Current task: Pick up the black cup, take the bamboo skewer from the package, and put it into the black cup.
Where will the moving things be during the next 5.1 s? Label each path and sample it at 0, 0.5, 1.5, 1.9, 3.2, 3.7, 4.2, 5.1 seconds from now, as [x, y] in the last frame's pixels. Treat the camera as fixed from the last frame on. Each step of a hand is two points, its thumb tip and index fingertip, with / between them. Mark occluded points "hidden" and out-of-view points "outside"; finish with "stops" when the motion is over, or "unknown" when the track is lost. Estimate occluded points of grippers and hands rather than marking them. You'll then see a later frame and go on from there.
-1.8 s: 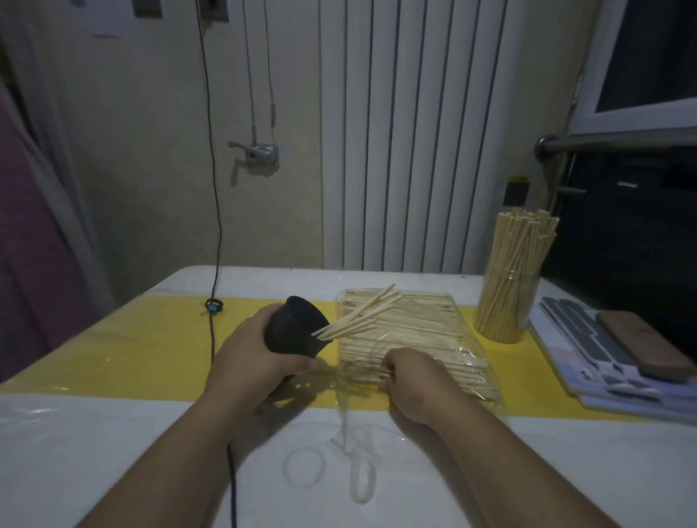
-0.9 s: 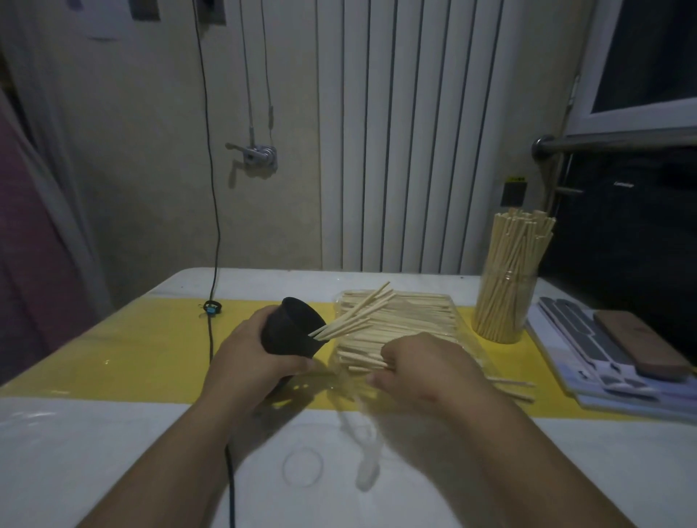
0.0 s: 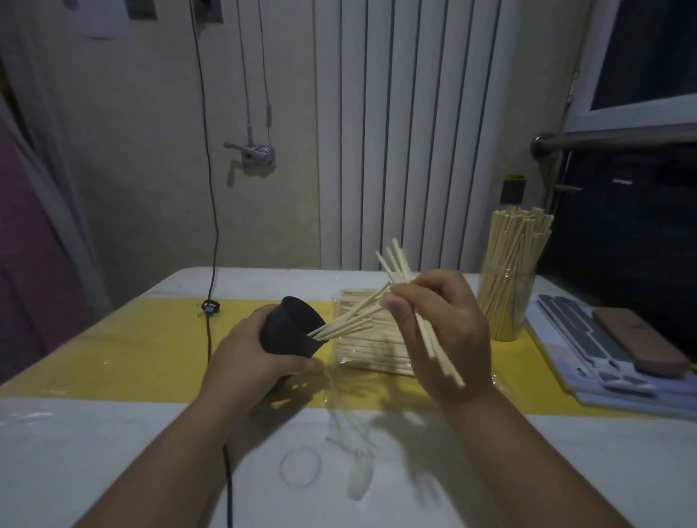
bunch of bamboo skewers: [420, 311] [396, 314] [359, 328] [357, 326] hidden hidden hidden hidden
right hand: [393, 290]/[396, 285] [377, 290]/[387, 310] [402, 302]/[389, 309] [383, 284]/[373, 292] [368, 379]/[356, 358] [392, 363]/[377, 362] [385, 361]/[375, 364] [373, 369]/[377, 364]

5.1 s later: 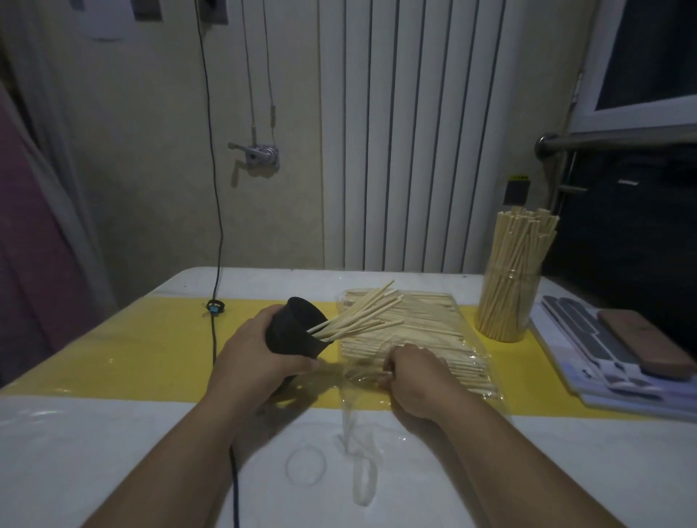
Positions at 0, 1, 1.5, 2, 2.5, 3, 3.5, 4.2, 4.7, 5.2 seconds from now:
bunch of bamboo skewers: [418, 376] [419, 371] [417, 341] [421, 316] [413, 313] [395, 316] [374, 323] hidden hidden hidden
left hand: [319, 364]/[294, 309] [321, 364]/[302, 309] [321, 364]/[299, 313] [319, 365]/[301, 314] [321, 368]/[307, 311] [322, 372]/[310, 310] [323, 371]/[308, 312] [320, 364]/[300, 311] stops
right hand: [377, 370]/[381, 365] [379, 363]/[386, 365] [384, 320]/[406, 345] [404, 290]/[401, 289] [414, 276]/[402, 309] [373, 302]/[379, 307] [411, 291]/[411, 295] [428, 304]/[412, 298] [400, 362]/[373, 368] [405, 359]/[392, 357]

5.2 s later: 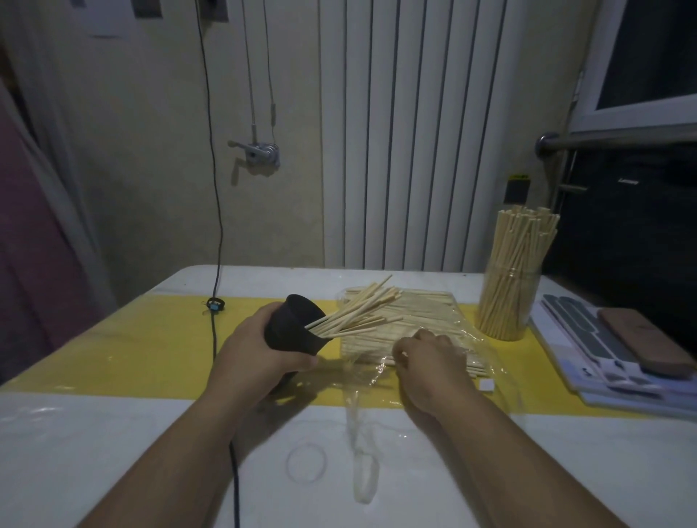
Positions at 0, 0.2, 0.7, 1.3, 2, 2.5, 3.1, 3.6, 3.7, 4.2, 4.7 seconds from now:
bunch of bamboo skewers: hidden [417, 363] [418, 370] [419, 367] [428, 355] [428, 330] [438, 305] [409, 309] [406, 311] [383, 316] [361, 319]
right hand: [405, 357]/[393, 355] [399, 353]/[388, 354] [387, 360]/[391, 363] [391, 359]/[385, 349] [380, 366]/[417, 362] [412, 278]/[425, 310] [412, 269]/[402, 292] [395, 282]/[397, 301] [395, 283]/[399, 302] [423, 287]/[424, 296] [405, 297]/[400, 294]

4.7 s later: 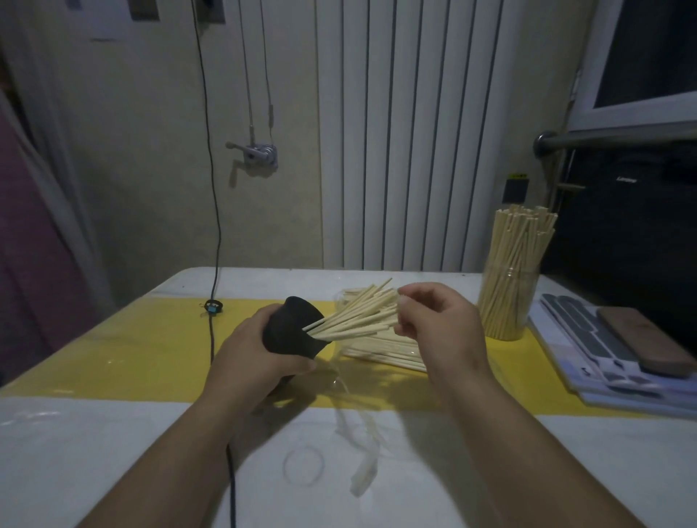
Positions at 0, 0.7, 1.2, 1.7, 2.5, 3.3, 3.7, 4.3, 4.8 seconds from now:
bunch of bamboo skewers: hidden hidden hidden [415, 366] [418, 374] [429, 366] [413, 322] [431, 297] [407, 299]
right hand: [402, 298]/[397, 295] [413, 323]/[405, 333] [387, 373]/[379, 349] [385, 363]/[387, 360] [383, 366]/[389, 362] [387, 362]/[388, 360] [397, 326]/[419, 334] [407, 282]/[411, 276] [400, 281]/[414, 296]

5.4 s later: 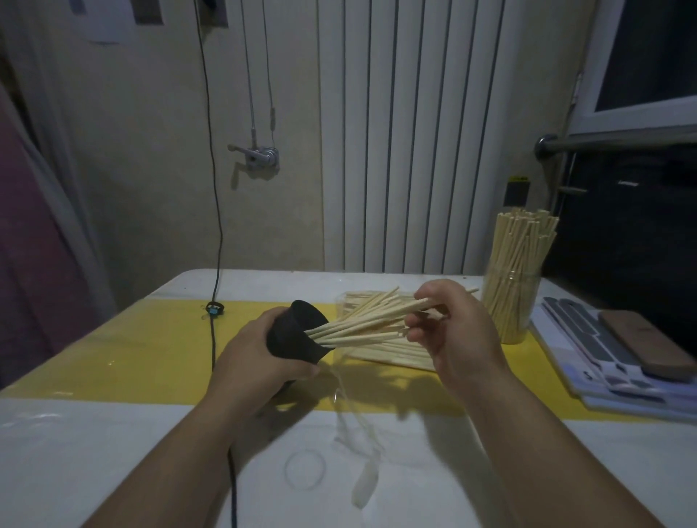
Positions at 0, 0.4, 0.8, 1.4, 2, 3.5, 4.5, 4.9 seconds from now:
bunch of bamboo skewers: [389, 316] [367, 321] hidden hidden hidden hidden hidden hidden
bunch of bamboo skewers: hidden hidden hidden hidden hidden [418, 375] [427, 360] [418, 329]
right hand: [417, 292]/[421, 297] [420, 298]/[418, 295] [408, 286]/[404, 290] [409, 316]/[405, 328] [397, 371]/[389, 339] [393, 370]/[392, 364] [384, 372]/[411, 368] [391, 308]/[414, 336]

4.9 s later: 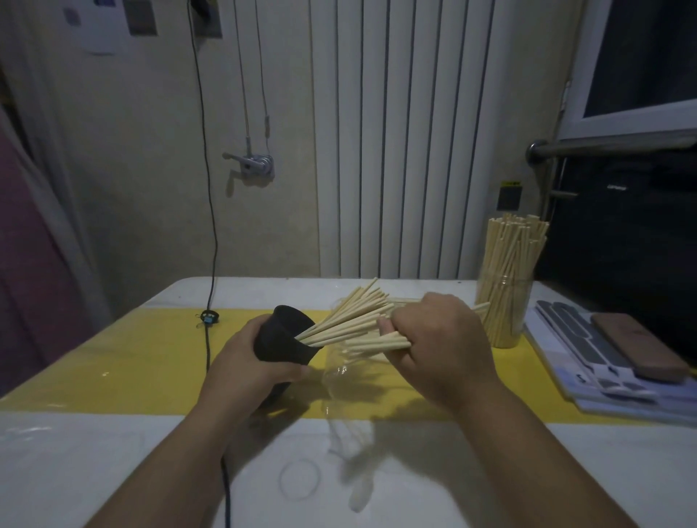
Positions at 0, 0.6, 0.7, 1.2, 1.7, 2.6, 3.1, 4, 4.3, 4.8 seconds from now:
bunch of bamboo skewers: [411, 335] [430, 321] [428, 319] [392, 323] [367, 327] [350, 331] hidden hidden hidden hidden
right hand: [383, 315]/[407, 342] [401, 289]/[398, 288] [396, 291]/[393, 290] [375, 307]/[379, 310] [413, 294]/[407, 296] [390, 309]/[394, 308] [406, 331]/[402, 338] [397, 368]/[394, 363] [395, 366]/[393, 358] [388, 368]/[393, 355]

